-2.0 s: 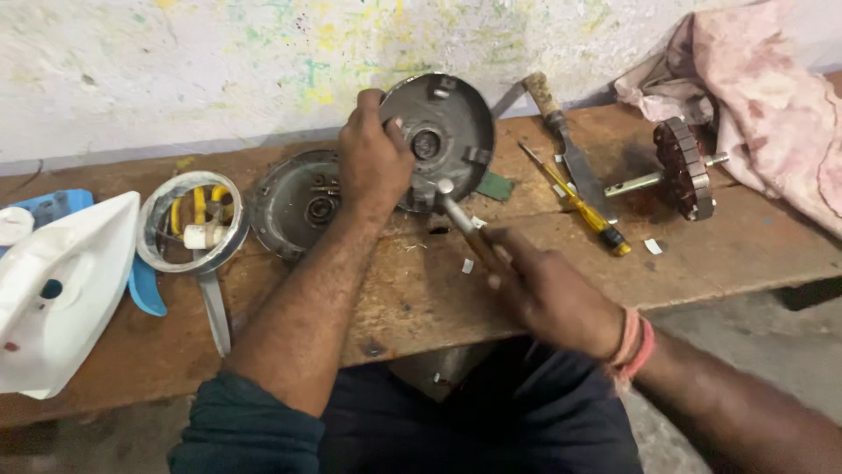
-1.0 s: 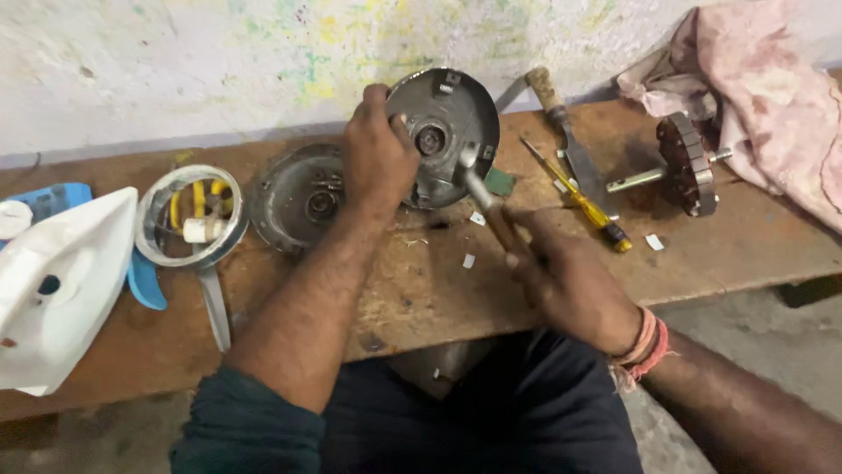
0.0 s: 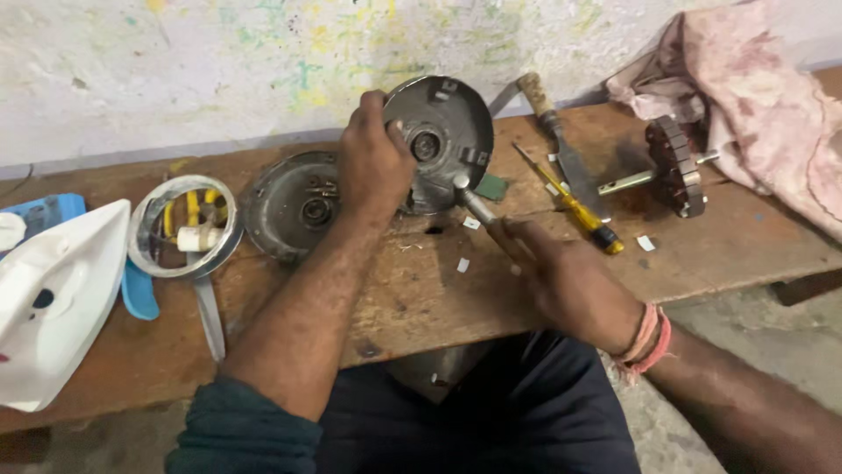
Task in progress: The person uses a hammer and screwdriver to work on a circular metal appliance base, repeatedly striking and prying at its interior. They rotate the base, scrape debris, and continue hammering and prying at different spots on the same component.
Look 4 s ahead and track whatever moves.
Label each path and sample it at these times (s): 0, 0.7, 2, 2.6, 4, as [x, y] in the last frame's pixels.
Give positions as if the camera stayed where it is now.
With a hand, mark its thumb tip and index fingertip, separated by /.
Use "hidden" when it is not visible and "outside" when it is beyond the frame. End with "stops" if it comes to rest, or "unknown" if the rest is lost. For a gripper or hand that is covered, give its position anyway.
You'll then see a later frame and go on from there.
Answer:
wooden-handled hammer: [500, 232] [571, 184] [523, 168] [495, 234] [481, 244]
right hand: [517, 270]/[506, 225] [577, 212]/[581, 179] [520, 222]/[510, 178] [515, 268]/[497, 221] [497, 275]/[479, 229]

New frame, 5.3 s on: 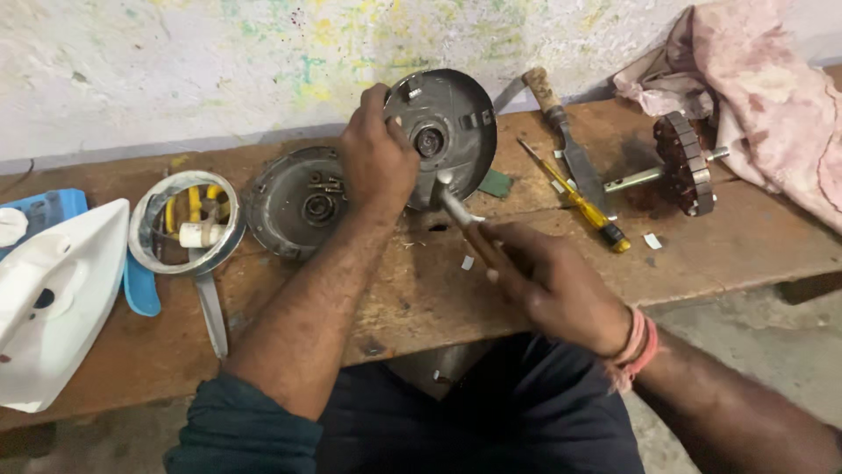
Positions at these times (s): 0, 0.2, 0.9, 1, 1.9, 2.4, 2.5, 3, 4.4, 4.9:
round dark metal motor cover: [434, 140] [433, 139] [422, 143] [420, 144] [438, 123] [470, 128] [468, 133] [459, 126] [443, 126] [471, 123]
wooden-handled hammer: [479, 240] [493, 213] [589, 177] [592, 177] [597, 184] stops
small green sandpaper piece: [496, 184] [496, 184] [496, 184] [496, 184] [512, 122] [476, 152] [475, 147] [462, 152] [462, 167] [461, 176]
left hand: [393, 120]/[383, 83] [394, 120]/[383, 84] [373, 108]/[367, 81] [374, 108]/[364, 81] [435, 104]/[415, 58] [490, 97]/[483, 78] [490, 98]/[490, 81] [461, 79]/[459, 63] [412, 116]/[413, 68] [449, 101]/[464, 53]
right hand: [493, 278]/[481, 232] [500, 257]/[502, 203] [593, 184]/[588, 171] [598, 187]/[593, 173] [524, 139]/[532, 140] [473, 188]/[464, 165] [473, 184]/[464, 160] [467, 184]/[451, 164] [471, 190]/[456, 167] [463, 206]/[444, 185]

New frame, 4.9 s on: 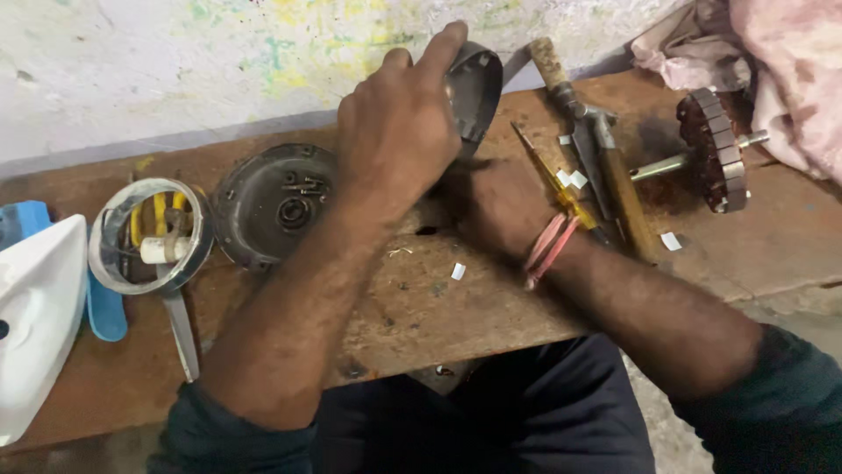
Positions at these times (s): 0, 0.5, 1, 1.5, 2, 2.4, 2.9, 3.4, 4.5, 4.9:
small green sandpaper piece: [454, 177] [452, 190] [475, 149] [453, 186] [480, 143] [480, 149] [480, 156] hidden [527, 90] [493, 141]
left hand: [435, 86]/[450, 24] [421, 90]/[445, 25] [427, 92]/[440, 25] [428, 92]/[444, 17] [428, 93]/[439, 17] [421, 96]/[438, 25] [424, 89]/[438, 17] [418, 98]/[434, 31] [419, 97]/[449, 18] [423, 95]/[444, 29]
right hand: [459, 208]/[437, 183] [460, 204]/[437, 193] [471, 194]/[476, 178] [462, 197]/[444, 179] [478, 184]/[469, 172] [470, 200]/[451, 182] [478, 173]/[473, 163] [472, 189]/[467, 171] [537, 100]/[537, 95] [483, 161]/[478, 147]

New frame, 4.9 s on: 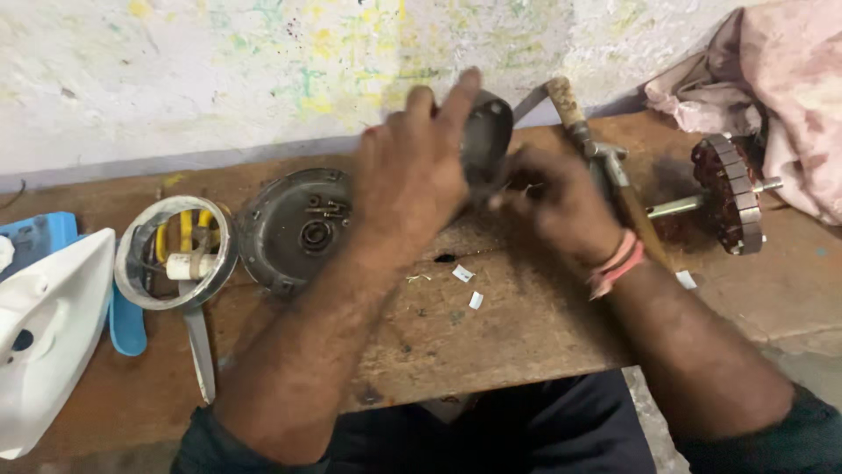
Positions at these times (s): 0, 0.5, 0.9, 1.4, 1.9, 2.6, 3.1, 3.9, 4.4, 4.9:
round dark metal motor cover: [480, 150] [497, 156] [491, 156] [498, 160] [501, 161] [491, 165] [474, 164] [488, 160] [498, 160] [502, 155]
small green sandpaper piece: [513, 176] hidden hidden hidden hidden hidden [528, 154] [473, 191] [451, 236] hidden
left hand: [449, 130]/[473, 70] [497, 135]/[520, 89] [489, 122]/[509, 83] [499, 122]/[518, 87] [499, 124]/[521, 89] [495, 124]/[512, 90] [470, 110]/[489, 77] [482, 121]/[504, 83] [495, 128]/[518, 90] [494, 128]/[515, 88]
right hand: [503, 194]/[497, 181] [489, 228]/[468, 206] [473, 231]/[458, 216] [460, 247]/[455, 229] [460, 242]/[455, 227] [483, 212]/[471, 204] [539, 177]/[540, 163] [449, 253]/[459, 220] [452, 248]/[440, 225] [455, 248]/[458, 204]

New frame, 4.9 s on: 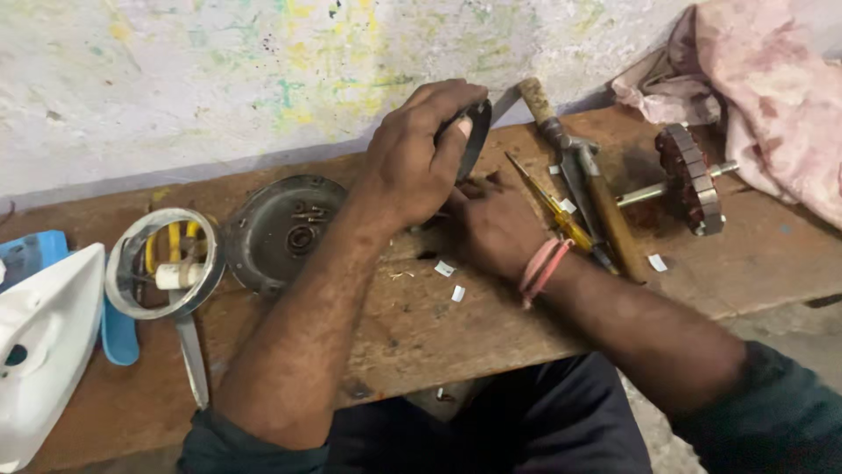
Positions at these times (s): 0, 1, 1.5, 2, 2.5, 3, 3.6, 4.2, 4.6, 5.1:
round dark metal motor cover: [467, 149] [467, 148] [445, 158] [454, 140] [433, 163] [460, 141] [478, 143] [462, 144] stops
small green sandpaper piece: hidden hidden [499, 142] [476, 176] [469, 183] [471, 183] [487, 167] [480, 166] [483, 171] [473, 159]
left hand: [458, 125]/[475, 88] [463, 125]/[478, 89] [436, 129]/[443, 71] [461, 139]/[438, 67] [416, 131]/[410, 90] [465, 144]/[463, 78] [492, 100]/[483, 67] [471, 103]/[472, 67] [468, 109]/[470, 70] [467, 113]/[469, 72]
right hand: [434, 240]/[433, 199] [438, 241]/[432, 201] [522, 137]/[514, 132] [485, 198]/[487, 180] [478, 200]/[466, 188] [467, 199]/[460, 177] [484, 185]/[471, 169] [505, 180]/[493, 170] [480, 185]/[489, 158] [481, 184]/[468, 163]

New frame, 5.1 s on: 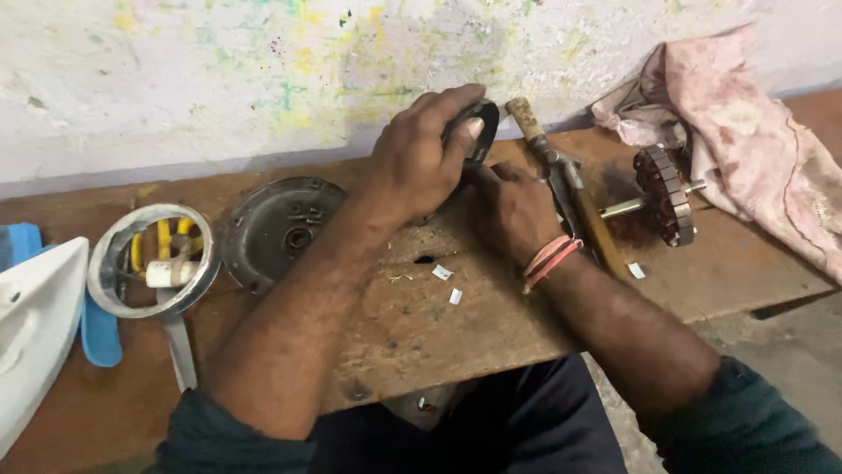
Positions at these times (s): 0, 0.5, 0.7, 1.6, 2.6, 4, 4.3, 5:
round dark metal motor cover: [471, 153] [473, 156] [463, 161] [471, 159] [473, 159] [463, 166] [458, 169] [465, 167]
small green sandpaper piece: [470, 170] [477, 169] [476, 166] hidden hidden [490, 165] hidden hidden
left hand: [476, 124]/[478, 86] [472, 117]/[478, 78] [470, 116]/[472, 81] [448, 139]/[480, 85] [448, 136]/[482, 85] [436, 150]/[479, 92] [433, 157]/[469, 96] [434, 150]/[472, 85]
right hand: [477, 194]/[465, 174] [504, 204]/[480, 165] [502, 199]/[473, 157] [499, 204]/[485, 170] [481, 230]/[460, 213] [519, 199]/[501, 179] [510, 206]/[511, 208] [486, 223]/[468, 210]

